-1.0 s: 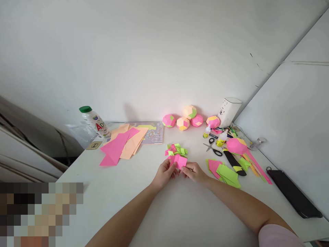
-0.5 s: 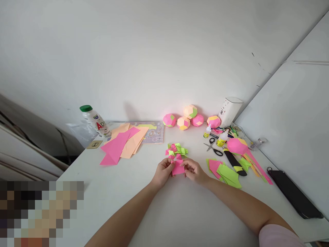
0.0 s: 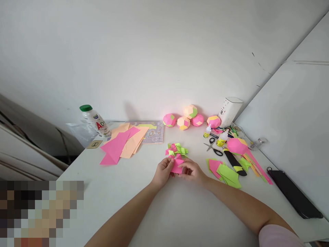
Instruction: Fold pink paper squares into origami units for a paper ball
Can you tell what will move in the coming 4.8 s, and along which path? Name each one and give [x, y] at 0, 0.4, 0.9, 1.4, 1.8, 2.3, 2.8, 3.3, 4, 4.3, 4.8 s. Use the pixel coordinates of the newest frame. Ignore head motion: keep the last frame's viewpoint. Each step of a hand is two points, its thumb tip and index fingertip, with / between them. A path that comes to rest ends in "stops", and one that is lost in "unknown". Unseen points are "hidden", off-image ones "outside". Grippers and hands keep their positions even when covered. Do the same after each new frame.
left hand: [174, 160]/[176, 163] [176, 161]/[178, 166] [178, 162]/[181, 168] [182, 168]/[182, 168] [182, 169]/[181, 169] [181, 168]/[181, 170] [180, 167]/[181, 168] [180, 167]/[181, 168] [182, 169]/[180, 171] [181, 169]/[180, 172] [181, 172]/[180, 174]
right hand: [179, 176]/[179, 169] [182, 170]/[181, 172] [184, 166]/[182, 168] [184, 165]/[183, 166] [184, 166]/[183, 166] [184, 166]/[183, 165] [183, 165]/[180, 167] [183, 165]/[181, 168] [183, 165]/[182, 170] [182, 168]/[180, 170] [182, 172]/[182, 172]

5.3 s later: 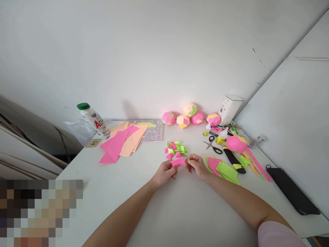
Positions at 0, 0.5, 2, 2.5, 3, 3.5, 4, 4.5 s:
folded pink paper square: [178, 162] [181, 164] [180, 159] [181, 163] [181, 169] stops
left hand: [180, 165]/[177, 170] [181, 169]/[180, 171] [178, 162]/[179, 159] [180, 165]/[177, 167] [181, 168]/[176, 168] [180, 168]/[185, 163] [180, 168]/[183, 161] [182, 168]/[185, 165]
right hand: [188, 162]/[189, 164] [182, 167]/[182, 168] [184, 163]/[183, 161] [183, 163]/[184, 165] [181, 165]/[183, 168] [181, 167]/[186, 171] [181, 167]/[182, 169] [182, 165]/[184, 164]

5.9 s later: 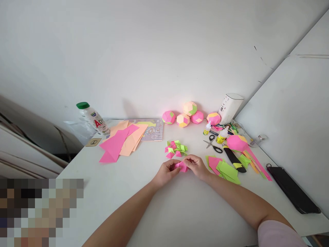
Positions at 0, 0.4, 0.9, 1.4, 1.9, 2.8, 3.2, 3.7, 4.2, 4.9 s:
left hand: [181, 167]/[183, 164] [180, 166]/[183, 163] [181, 166]/[182, 162] [179, 164]/[179, 160] [180, 164]/[179, 163] [180, 165]/[178, 168] [179, 164]/[176, 167] [175, 160]/[176, 164] [181, 166]/[179, 168] [177, 160]/[175, 165]
right hand: [184, 161]/[184, 163] [182, 164]/[180, 162] [182, 164]/[180, 163] [182, 165]/[179, 164] [182, 165]/[179, 167] [182, 166]/[180, 169] [182, 165]/[181, 168] [183, 163]/[182, 166] [182, 166]/[181, 169] [187, 160]/[188, 163]

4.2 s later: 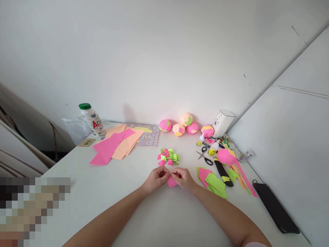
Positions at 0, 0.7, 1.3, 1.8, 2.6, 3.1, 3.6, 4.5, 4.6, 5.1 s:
folded pink paper square: [172, 180] [171, 175] [172, 177] [173, 178] [175, 176] [174, 179] [172, 174] [168, 177] stops
left hand: [171, 174]/[168, 176] [167, 168]/[165, 173] [169, 171]/[166, 174] [168, 170]/[168, 172] [168, 171]/[165, 175] [172, 174]/[167, 177] [166, 166]/[164, 171] [168, 168]/[167, 169] [168, 169]/[168, 169] [168, 169]/[163, 170]
right hand: [172, 175]/[170, 178] [177, 169]/[178, 172] [174, 171]/[175, 174] [175, 172]/[177, 174] [177, 171]/[180, 173] [174, 172]/[178, 174] [176, 168]/[178, 170] [172, 173]/[172, 172] [171, 175]/[171, 170] [171, 175]/[174, 177]

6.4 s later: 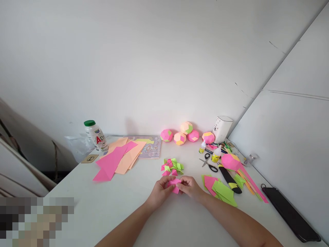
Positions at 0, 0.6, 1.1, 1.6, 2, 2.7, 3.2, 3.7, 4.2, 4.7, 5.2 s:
left hand: [175, 184]/[176, 178] [176, 186]/[177, 179] [177, 185]/[179, 183] [176, 184]/[178, 185] [176, 185]/[178, 185] [177, 184]/[181, 179] [177, 184]/[181, 182] stops

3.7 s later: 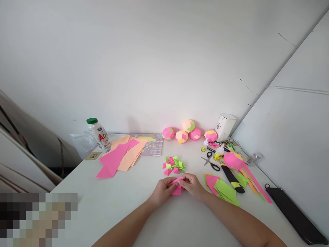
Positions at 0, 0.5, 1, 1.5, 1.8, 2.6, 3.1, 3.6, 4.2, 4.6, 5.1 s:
right hand: [179, 180]/[180, 184] [179, 181]/[180, 184] [179, 181]/[179, 183] [179, 180]/[180, 183] [179, 181]/[179, 182] [179, 180]/[180, 182] [179, 181]/[179, 178] [179, 180]/[178, 178] [180, 179]/[182, 182] [180, 179]/[182, 177] [179, 180]/[180, 179]

